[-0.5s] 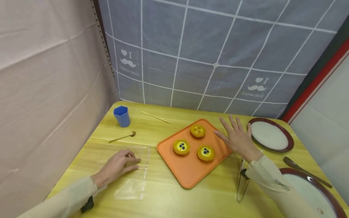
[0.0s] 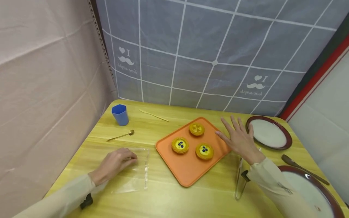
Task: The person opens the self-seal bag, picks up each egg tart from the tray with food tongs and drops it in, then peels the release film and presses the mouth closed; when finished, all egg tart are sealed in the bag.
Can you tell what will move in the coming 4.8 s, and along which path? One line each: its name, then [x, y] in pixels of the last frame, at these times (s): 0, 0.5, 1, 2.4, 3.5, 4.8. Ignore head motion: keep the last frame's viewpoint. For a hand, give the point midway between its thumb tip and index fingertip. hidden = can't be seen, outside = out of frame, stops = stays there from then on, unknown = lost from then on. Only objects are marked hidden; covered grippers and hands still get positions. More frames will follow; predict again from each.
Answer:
white paw-tipped food tongs: [241, 173] [241, 173] [246, 167] [247, 165] [229, 166] [184, 164]
blueberry-topped egg tart: [204, 151] [204, 151] [204, 151] [204, 151] [203, 151] [154, 155]

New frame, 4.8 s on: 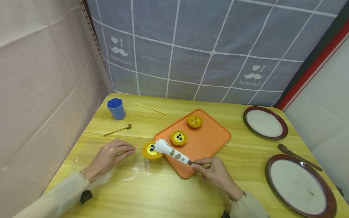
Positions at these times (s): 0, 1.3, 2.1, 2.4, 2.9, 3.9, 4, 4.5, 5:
clear self-seal plastic bag: [115, 162] [116, 162] [117, 161] [118, 162] [119, 162] stops
white paw-tipped food tongs: [184, 159] [181, 160] [187, 159] [182, 159] [177, 158] [157, 159] [155, 159] [146, 160] [148, 159]
blueberry-topped egg tart: [153, 150] [150, 151] [155, 151] [151, 150] [145, 150] [128, 160] [126, 161] [120, 164] [114, 167]
left hand: [132, 153] [133, 152] [132, 149] [133, 149] [135, 151] [138, 152] [138, 152] [140, 153] [137, 152]
right hand: [192, 167] [188, 167] [193, 165] [189, 165] [183, 164] [163, 164] [161, 164] [152, 163] [154, 163]

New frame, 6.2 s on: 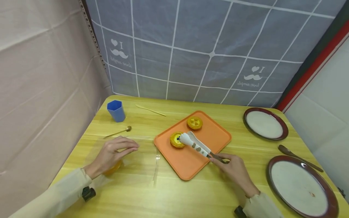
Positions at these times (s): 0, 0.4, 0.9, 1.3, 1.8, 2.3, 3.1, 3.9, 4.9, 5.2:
white paw-tipped food tongs: [207, 152] [206, 152] [210, 151] [215, 151] [200, 159] [177, 160] [161, 158] [176, 162] [227, 137] [222, 131]
blueberry-topped egg tart: [178, 140] [178, 139] [180, 142] [183, 140] [165, 152] [143, 157] [130, 159] stops
right hand: [213, 158] [211, 158] [215, 158] [221, 158] [207, 167] [183, 166] [166, 164] [182, 168] [234, 143] [227, 136]

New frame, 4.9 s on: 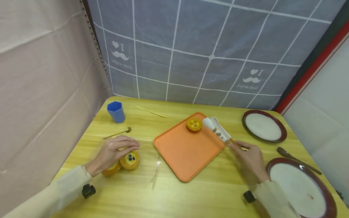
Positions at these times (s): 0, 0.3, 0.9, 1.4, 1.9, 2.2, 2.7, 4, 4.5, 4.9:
white paw-tipped food tongs: [226, 138] [222, 132] [218, 133] [221, 134] [226, 137] [217, 144] [196, 155] [172, 164] [172, 167] [184, 165]
egg tart with yellow fruit wedges: [194, 125] [194, 125] [194, 124] [196, 125] [200, 127] [188, 134] [164, 150] [141, 168] stops
right hand: [233, 144] [226, 138] [222, 138] [226, 140] [232, 143] [225, 151] [203, 163] [180, 170] [179, 172] [193, 171]

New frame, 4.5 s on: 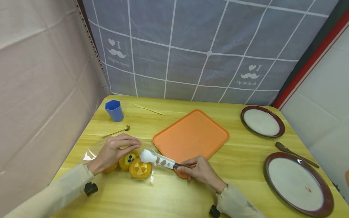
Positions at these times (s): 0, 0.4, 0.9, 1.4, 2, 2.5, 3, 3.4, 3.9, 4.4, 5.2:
white paw-tipped food tongs: [171, 164] [183, 162] [227, 158] [249, 157] [249, 161] [247, 160] [244, 159] stops
left hand: [136, 148] [137, 148] [136, 147] [136, 147] [137, 147] [137, 146] [137, 145] [138, 145] [137, 146] [139, 147] [153, 139]
right hand: [178, 169] [192, 168] [237, 165] [258, 167] [253, 173] [250, 173] [168, 183] [147, 180] [144, 182] [142, 179] [142, 182]

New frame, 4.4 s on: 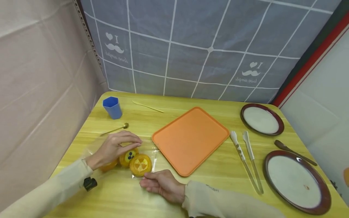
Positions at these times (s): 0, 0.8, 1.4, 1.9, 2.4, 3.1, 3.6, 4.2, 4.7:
clear self-seal plastic bag: [121, 157] [122, 157] [124, 157] [146, 161] [168, 161] [175, 159] [177, 165] [169, 172] [168, 172]
blueberry-topped egg tart: [107, 163] [107, 161] [111, 163] [143, 169] [167, 174] [173, 177] hidden hidden hidden
blueberry-topped egg tart: [128, 157] [128, 158] [131, 157] [152, 155] [168, 158] [171, 167] [169, 172] stops
egg tart with yellow fruit wedges: [141, 165] [140, 166] [145, 160] [167, 148] [184, 152] [185, 169] [182, 183] [179, 183] [178, 183]
left hand: [138, 146] [152, 138] [147, 133] [138, 126] [135, 139] [137, 145] [145, 143] [147, 144] [145, 146]
right hand: [142, 178] [141, 181] [148, 175] [182, 154] [205, 147] [214, 150] [214, 155] [146, 144] [143, 143]

